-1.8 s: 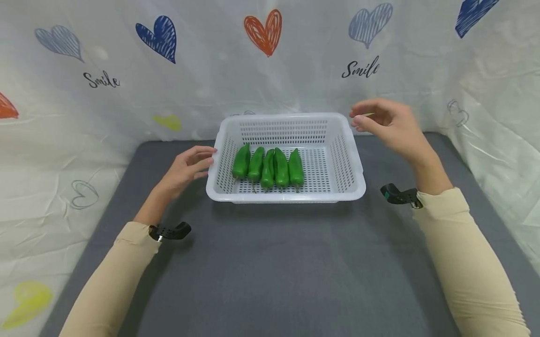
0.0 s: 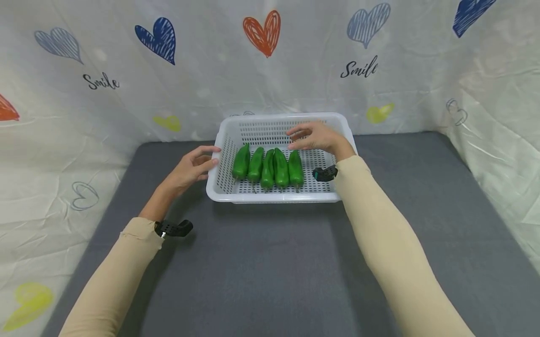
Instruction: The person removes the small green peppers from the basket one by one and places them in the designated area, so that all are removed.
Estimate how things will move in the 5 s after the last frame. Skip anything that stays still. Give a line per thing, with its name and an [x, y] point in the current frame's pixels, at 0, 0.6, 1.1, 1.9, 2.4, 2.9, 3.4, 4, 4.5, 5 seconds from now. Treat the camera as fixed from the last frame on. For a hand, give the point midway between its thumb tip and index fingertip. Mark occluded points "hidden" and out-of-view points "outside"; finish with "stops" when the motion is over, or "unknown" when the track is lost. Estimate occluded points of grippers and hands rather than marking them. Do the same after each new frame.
small green pepper: [295, 169] [295, 169] [296, 169] [298, 168] [292, 159] [291, 148] [298, 144] [307, 133] [315, 126] [337, 124]
right hand: [286, 141] [287, 152] [288, 156] [286, 149] [285, 137] [287, 125] [293, 119] [303, 107] [312, 98] [334, 94]

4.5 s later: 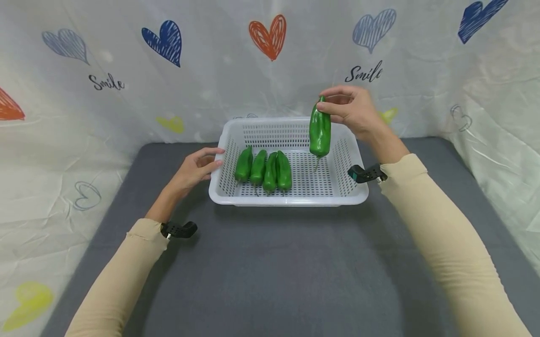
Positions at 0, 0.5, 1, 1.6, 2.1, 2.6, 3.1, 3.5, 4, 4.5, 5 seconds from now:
small green pepper: [320, 130] [342, 128] [370, 125] [390, 133] [389, 145] [382, 154] [376, 158] stops
right hand: [317, 101] [338, 98] [367, 95] [388, 105] [385, 120] [376, 130] [369, 136] [368, 141] [371, 142] [376, 142] [388, 131]

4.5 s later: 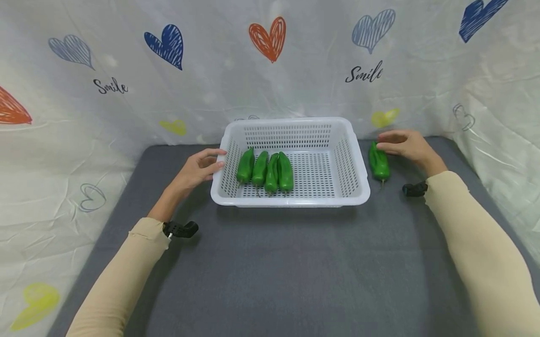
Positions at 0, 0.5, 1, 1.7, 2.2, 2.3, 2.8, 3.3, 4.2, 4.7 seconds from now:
right hand: [377, 142] [389, 131] [386, 126] [351, 116] [323, 112] [320, 112] [306, 117] [296, 117] [275, 135] [275, 150]

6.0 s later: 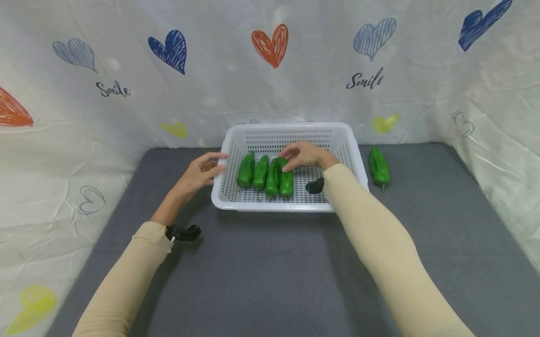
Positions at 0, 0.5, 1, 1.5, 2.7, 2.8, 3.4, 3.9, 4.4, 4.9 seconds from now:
small green pepper: [286, 177] [286, 177] [285, 167] [285, 149] [310, 127] [313, 125] [342, 122] [367, 123] [393, 130] [410, 143]
right hand: [279, 164] [279, 161] [277, 149] [278, 128] [308, 104] [311, 102] [342, 97] [368, 99] [395, 106] [413, 121]

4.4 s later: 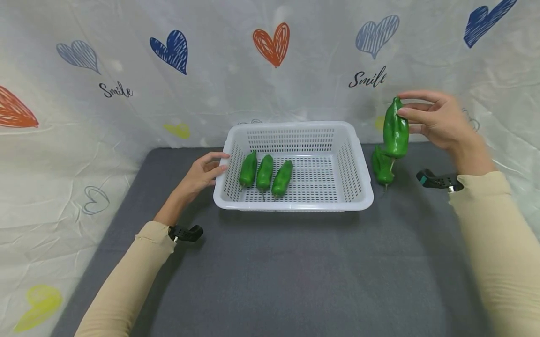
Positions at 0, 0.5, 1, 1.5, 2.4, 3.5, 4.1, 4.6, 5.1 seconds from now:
small green pepper: [396, 129] [413, 142] [410, 157] [407, 167] [401, 168] stops
right hand: [398, 105] [416, 120] [410, 138] [406, 148] [402, 150] [405, 134] [374, 125] [354, 113] [329, 109]

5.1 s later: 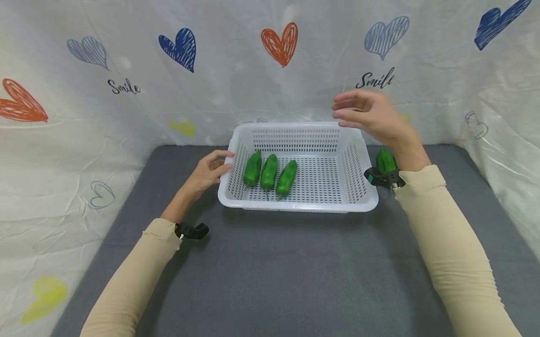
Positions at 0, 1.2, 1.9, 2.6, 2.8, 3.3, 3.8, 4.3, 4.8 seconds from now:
right hand: [335, 109] [292, 127] [285, 145] [285, 159] stops

